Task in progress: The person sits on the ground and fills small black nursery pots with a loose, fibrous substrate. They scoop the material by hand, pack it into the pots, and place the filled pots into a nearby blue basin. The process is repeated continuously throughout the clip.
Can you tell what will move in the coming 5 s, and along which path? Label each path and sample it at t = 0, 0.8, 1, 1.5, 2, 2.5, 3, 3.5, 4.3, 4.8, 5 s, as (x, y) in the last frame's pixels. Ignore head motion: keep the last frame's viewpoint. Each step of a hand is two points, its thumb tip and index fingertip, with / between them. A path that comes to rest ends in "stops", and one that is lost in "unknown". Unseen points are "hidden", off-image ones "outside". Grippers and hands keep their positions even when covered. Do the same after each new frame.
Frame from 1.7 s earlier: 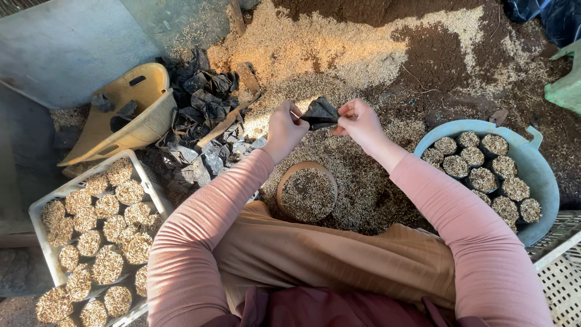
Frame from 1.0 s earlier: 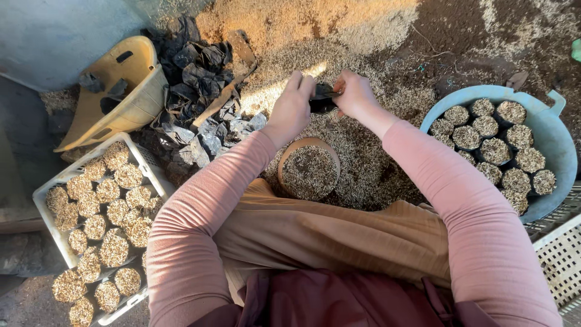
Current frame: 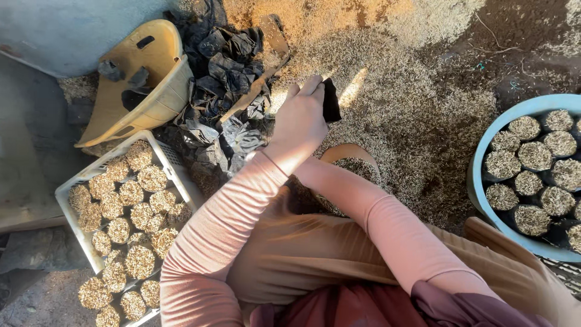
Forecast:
black plastic nursery pot: (330, 100) (330, 110) (339, 115) (358, 110) (360, 110) (357, 104) (356, 138) (365, 157) (361, 164) stops
left hand: (317, 118)/(321, 86) (314, 122)/(322, 97) (320, 124)/(331, 101) (339, 117)/(351, 93) (341, 117)/(352, 96) (342, 119)/(349, 93) (345, 141)/(349, 133) (355, 160)/(361, 149) (355, 167)/(357, 156) (343, 171)/(359, 152) (349, 161)/(355, 158)
right hand: (266, 153)/(263, 144) (342, 130)/(331, 120) (364, 117)/(356, 110) (375, 124)/(368, 115) (369, 93)/(385, 105) (312, 100)/(320, 89) (352, 133)/(356, 112) (376, 123)/(384, 103) (368, 165)/(362, 155) (370, 132)/(388, 122) (355, 141)/(365, 126)

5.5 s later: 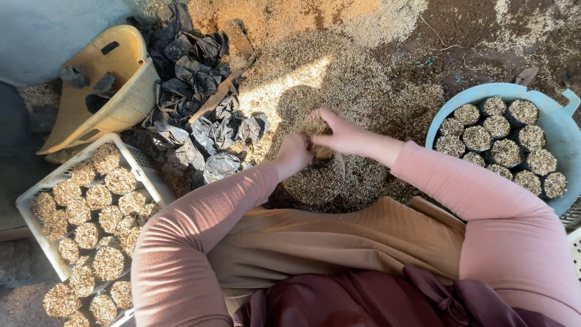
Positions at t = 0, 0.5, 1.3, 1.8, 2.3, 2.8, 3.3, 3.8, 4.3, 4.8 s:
black plastic nursery pot: (321, 153) (317, 159) (318, 159) (312, 157) (312, 160) (314, 168) (316, 171) (306, 171) (310, 171) (312, 167)
left hand: (310, 153)/(311, 152) (308, 151)/(314, 148) (305, 148)/(316, 146) (301, 152)/(312, 143) (301, 154)/(302, 144) (304, 151)/(302, 152) (303, 165)/(309, 155) (302, 177)/(305, 185) (301, 172)/(302, 179) (300, 167)/(294, 175)
right hand: (315, 141)/(317, 126) (335, 158)/(318, 160) (320, 123)/(318, 118) (323, 156)/(317, 146) (328, 146)/(319, 152) (313, 139)/(333, 133) (320, 149)/(314, 146) (318, 180)/(308, 174) (319, 174)/(310, 161) (331, 134)/(324, 135)

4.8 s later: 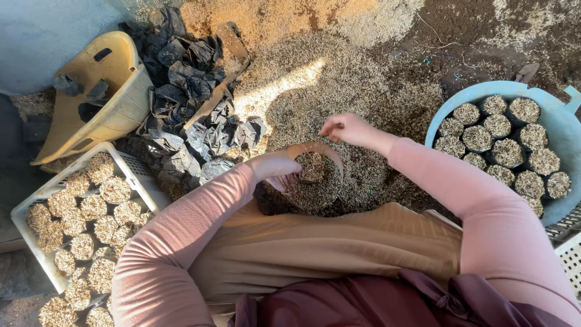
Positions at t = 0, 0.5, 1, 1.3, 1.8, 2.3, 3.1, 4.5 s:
left hand: (300, 168)/(293, 176) (302, 156)/(307, 154) (295, 166)/(307, 149) (302, 165)/(302, 170) (299, 164)/(301, 158) (297, 167)/(302, 160) (297, 171)/(297, 177) (301, 173)/(296, 183)
right hand: (330, 135)/(323, 135) (307, 138)/(310, 124) (319, 174)/(309, 163) (324, 188)/(309, 178) (329, 173)/(333, 167) (321, 173)/(314, 162) (314, 178)/(304, 173) (320, 174)/(305, 168)

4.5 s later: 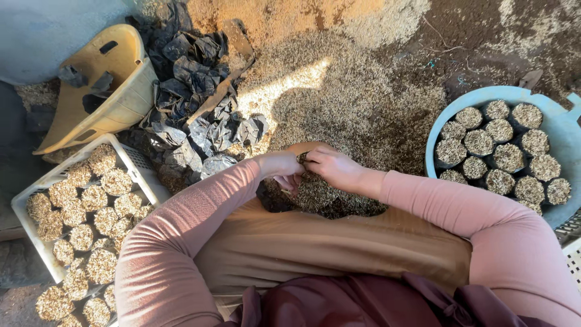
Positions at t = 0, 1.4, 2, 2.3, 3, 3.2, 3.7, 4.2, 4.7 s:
black plastic nursery pot: (309, 167) (312, 163) (317, 162) (382, 129) (570, 133) (562, 126) (566, 126) hidden hidden
left hand: (304, 172)/(299, 182) (298, 169)/(296, 177) (302, 166)/(299, 170) (323, 159)/(310, 173) (312, 181)/(303, 184) (313, 181)/(304, 186) (296, 160)/(287, 164) (219, 148)/(218, 137) (245, 126)/(246, 127)
right hand: (323, 173)/(308, 166) (317, 175)/(304, 174) (322, 157)/(318, 152) (388, 119)/(390, 132) (576, 140)/(564, 148) (565, 134)/(563, 142) (549, 119)/(563, 117) unknown

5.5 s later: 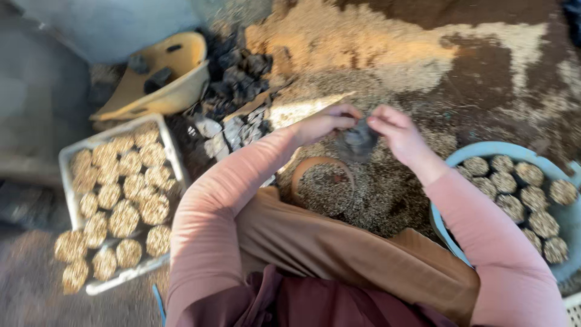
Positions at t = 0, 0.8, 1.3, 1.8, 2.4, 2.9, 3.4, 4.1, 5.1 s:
dusty gray-black plastic nursery pot: (359, 140) (378, 131) (349, 127) (329, 129) (307, 143) (329, 156) (339, 163) (337, 163) (335, 168)
left hand: (355, 124)/(363, 120) (360, 126)/(366, 128) (338, 102)/(338, 108) (319, 129)/(321, 128) (293, 140)/(298, 133) (312, 155)/(323, 148) (325, 165)/(332, 155) (323, 158)/(331, 152) (327, 161)/(338, 154)
right hand: (372, 121)/(375, 124) (380, 115)/(378, 111) (362, 120)/(366, 123) (339, 141)/(340, 138) (321, 155)/(318, 150) (335, 151)/(341, 140) (337, 134)/(342, 118) (357, 122)/(358, 120) (342, 144)/(342, 139)

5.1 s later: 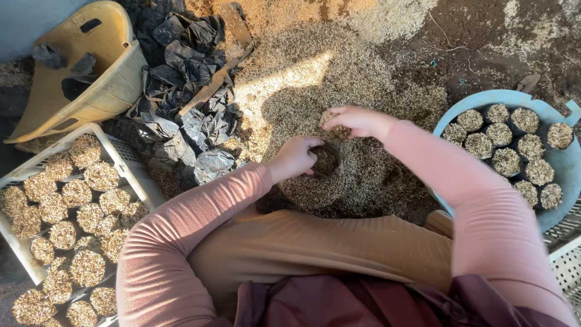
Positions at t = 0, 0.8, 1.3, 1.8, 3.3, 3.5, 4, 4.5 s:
left hand: (313, 158)/(325, 145) (310, 164)/(327, 155) (308, 163)/(323, 152) (308, 158)/(321, 142) (302, 160)/(314, 147) (304, 165)/(312, 155) (304, 175)/(307, 172) (300, 174)/(308, 171)
right hand: (326, 130)/(323, 120) (354, 132)/(344, 136) (308, 112)/(323, 94) (317, 127)/(319, 111) (326, 93)/(326, 86) (302, 92)/(313, 70) (321, 128)/(318, 110) (332, 167)/(318, 149)

